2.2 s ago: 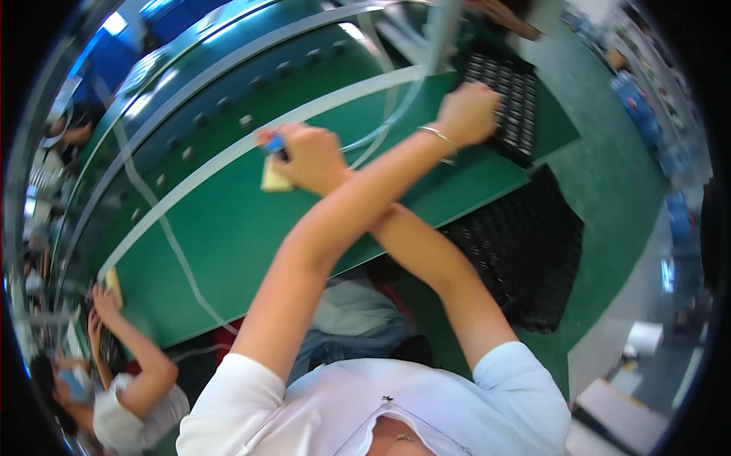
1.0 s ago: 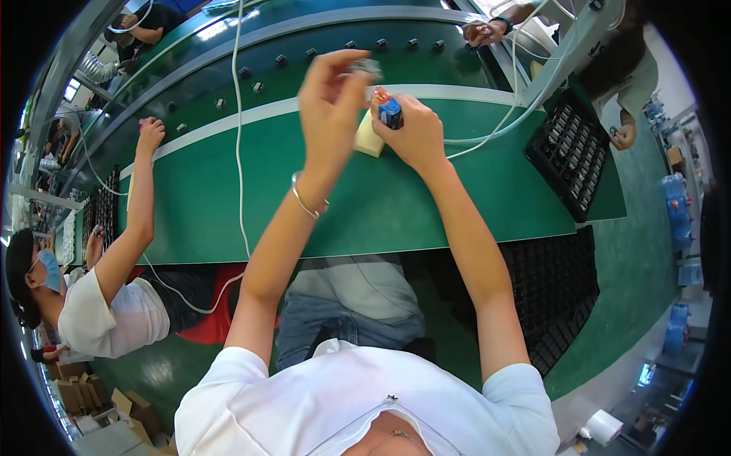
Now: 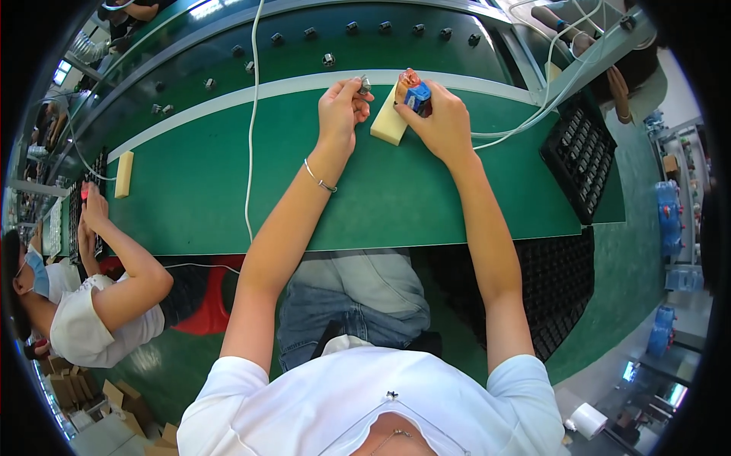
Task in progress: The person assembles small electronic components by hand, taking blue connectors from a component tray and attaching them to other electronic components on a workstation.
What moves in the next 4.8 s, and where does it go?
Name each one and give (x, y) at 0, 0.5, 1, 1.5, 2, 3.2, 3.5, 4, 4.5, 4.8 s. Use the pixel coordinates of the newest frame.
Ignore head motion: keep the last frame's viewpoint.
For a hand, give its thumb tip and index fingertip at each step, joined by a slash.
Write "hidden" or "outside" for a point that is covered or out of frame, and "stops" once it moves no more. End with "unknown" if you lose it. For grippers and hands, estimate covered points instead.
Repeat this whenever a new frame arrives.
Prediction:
blue and orange handheld fixture with cable: (416, 93) (419, 88) (415, 89) (444, 118) (446, 122) (462, 77) (432, 84) (413, 96) (412, 89) (415, 42)
small black and silver electronic component: hidden hidden hidden hidden (427, 139) (427, 139) (407, 115) (362, 68) (339, 83) (350, 84)
small black and silver electronic component: (363, 84) (369, 85) (368, 85) (361, 80) (380, 88) (433, 76) hidden hidden hidden hidden
left hand: (356, 79)/(362, 87) (358, 79)/(364, 86) (358, 79)/(362, 84) (359, 77)/(359, 77) (390, 87)/(383, 83) (419, 119)/(407, 106) (432, 162)/(428, 152) (374, 80)/(369, 77) (334, 70)/(350, 77) (350, 76)/(361, 74)
right hand: (400, 104)/(420, 94) (401, 102)/(420, 91) (399, 105)/(415, 83) (432, 132)/(441, 119) (433, 136)/(446, 132) (446, 76)/(449, 68) (414, 97)/(429, 78) (401, 110)/(417, 101) (397, 105)/(414, 88) (401, 57)/(416, 42)

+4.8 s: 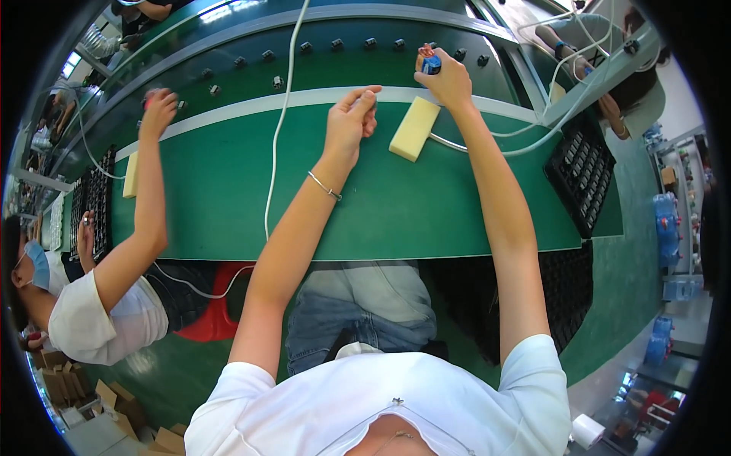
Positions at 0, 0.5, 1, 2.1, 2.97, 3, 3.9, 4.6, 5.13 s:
blue and orange handheld fixture with cable: (429, 62) (439, 68) (433, 108) (430, 111) (430, 105) (430, 105) (435, 101) (426, 112) (428, 107)
small black and silver electronic component: (370, 99) (394, 103) (409, 114) hidden hidden hidden hidden hidden hidden
left hand: (371, 92)/(381, 90) (393, 109)/(385, 105) (410, 120)/(401, 116) (357, 90)/(366, 94) (368, 101)/(376, 105) (369, 101)/(377, 105) (364, 104)/(370, 108) (375, 107)/(380, 109) (404, 123)/(402, 115)
right hand: (416, 75)/(430, 61) (415, 71)/(422, 66) (428, 102)/(422, 99) (418, 125)/(433, 112) (419, 121)/(441, 123) (418, 123)/(440, 124) (420, 115)/(442, 117) (416, 128)/(436, 123) (417, 124)/(433, 110)

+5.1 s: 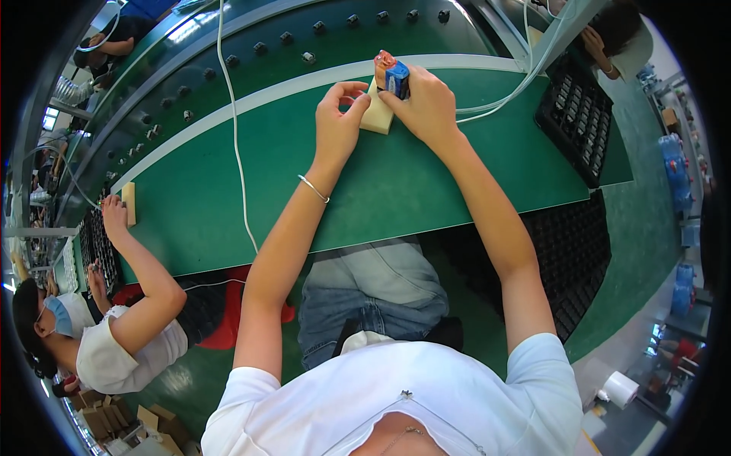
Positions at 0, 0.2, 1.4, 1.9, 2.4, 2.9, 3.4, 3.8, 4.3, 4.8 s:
blue and orange handheld fixture with cable: (392, 75) (389, 80) (398, 74) (399, 76) (392, 75) (390, 90) (434, 54) (439, 53) (411, 67) (402, 64)
small black and silver electronic component: hidden hidden hidden (382, 94) (396, 106) (412, 120) (429, 137) (426, 144) stops
right hand: (385, 96)/(399, 77) (384, 96)/(399, 81) (384, 97)/(408, 91) (386, 89)/(402, 72) (382, 95)/(404, 87) (380, 104)/(384, 100) (420, 65)/(431, 71) (428, 53)/(442, 66) (406, 75)/(418, 74) (403, 74)/(417, 73)

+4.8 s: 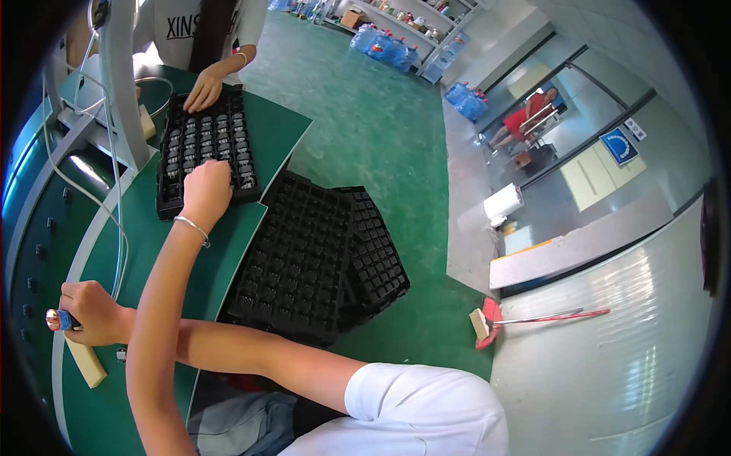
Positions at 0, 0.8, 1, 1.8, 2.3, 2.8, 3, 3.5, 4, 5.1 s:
blue and orange handheld fixture with cable: (63, 320) (67, 320) (71, 313) (63, 350) (72, 348) (71, 327) (75, 332) (68, 338) (72, 330) (76, 326)
left hand: (229, 180)/(223, 181) (237, 174)/(237, 167) (242, 180)/(243, 165) (74, 381)/(69, 382) (76, 380)/(73, 377) (71, 379)/(73, 378) (161, 338)/(150, 336) (202, 190)/(198, 179) (220, 188)/(218, 179) (44, 366)/(45, 360)
right hand: (70, 325)/(72, 314) (68, 332)/(68, 316) (67, 329)/(71, 311) (59, 357)/(56, 347) (74, 361)/(76, 358) (74, 346)/(75, 322) (82, 348)/(81, 325) (79, 351)/(78, 330) (78, 348)/(77, 326) (84, 347)/(77, 321)

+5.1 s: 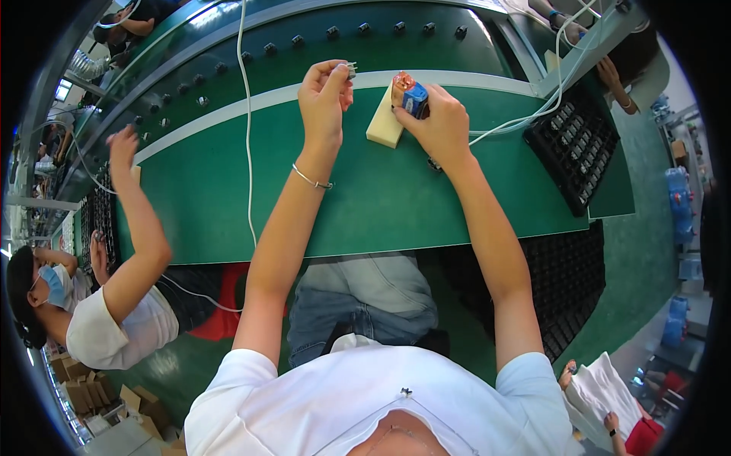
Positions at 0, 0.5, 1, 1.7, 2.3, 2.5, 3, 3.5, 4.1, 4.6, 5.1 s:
blue and orange handheld fixture with cable: (411, 96) (409, 98) (409, 97) (399, 36) (424, 84) (421, 90) (434, 80) (398, 94) (398, 95) (403, 95) (406, 93)
small black and silver electronic component: (348, 71) (344, 80) (345, 82) (354, 76) (389, 87) (388, 94) (404, 85) hidden hidden hidden hidden
left hand: (342, 66)/(346, 66) (338, 75)/(343, 77) (340, 75)/(344, 79) (350, 75)/(350, 75) (394, 95)/(384, 92) (395, 97)/(383, 96) (367, 79)/(357, 78) (571, 177)/(570, 173) (583, 203)/(583, 196) (596, 210)/(599, 198) (383, 53)/(369, 38)
right hand: (398, 111)/(415, 95) (397, 113)/(413, 97) (396, 111)/(411, 96) (391, 50)/(405, 42) (422, 77)/(410, 75) (419, 83)/(407, 83) (418, 83)/(420, 76) (389, 106)/(402, 91) (391, 106)/(402, 91) (391, 106)/(403, 91) (390, 103)/(400, 82)

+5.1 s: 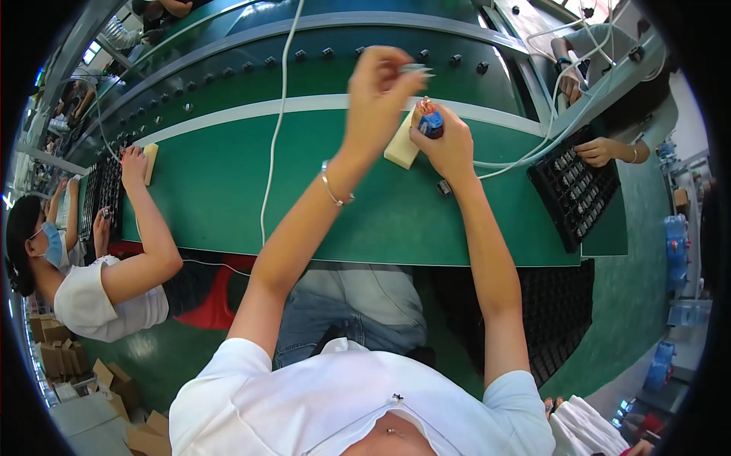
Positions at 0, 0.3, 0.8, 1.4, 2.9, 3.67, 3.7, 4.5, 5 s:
blue and orange handheld fixture with cable: (429, 120) (434, 74) (431, 65) (436, 68) (421, 119) (437, 120) (431, 111) (430, 61) (438, 114)
small black and silver electronic component: (413, 72) (368, 78) (362, 92) (375, 97) hidden hidden hidden hidden (408, 71)
small black and silver electronic component: hidden hidden hidden hidden hidden (567, 168) (543, 138) (374, 95) (406, 119)
left hand: (419, 80)/(410, 64) (360, 87)/(356, 86) (361, 89)/(364, 89) (377, 98)/(371, 96) (572, 191)/(572, 187) (547, 174)/(566, 158) (522, 147)/(536, 129) (374, 98)/(367, 96) (409, 125)/(400, 120)
right hand: (414, 126)/(425, 109) (418, 82)/(430, 75) (416, 73)/(430, 70) (423, 70)/(428, 72) (414, 129)/(426, 119) (425, 130)/(437, 120) (423, 129)/(434, 117) (416, 68)/(430, 63) (425, 114)/(424, 107)

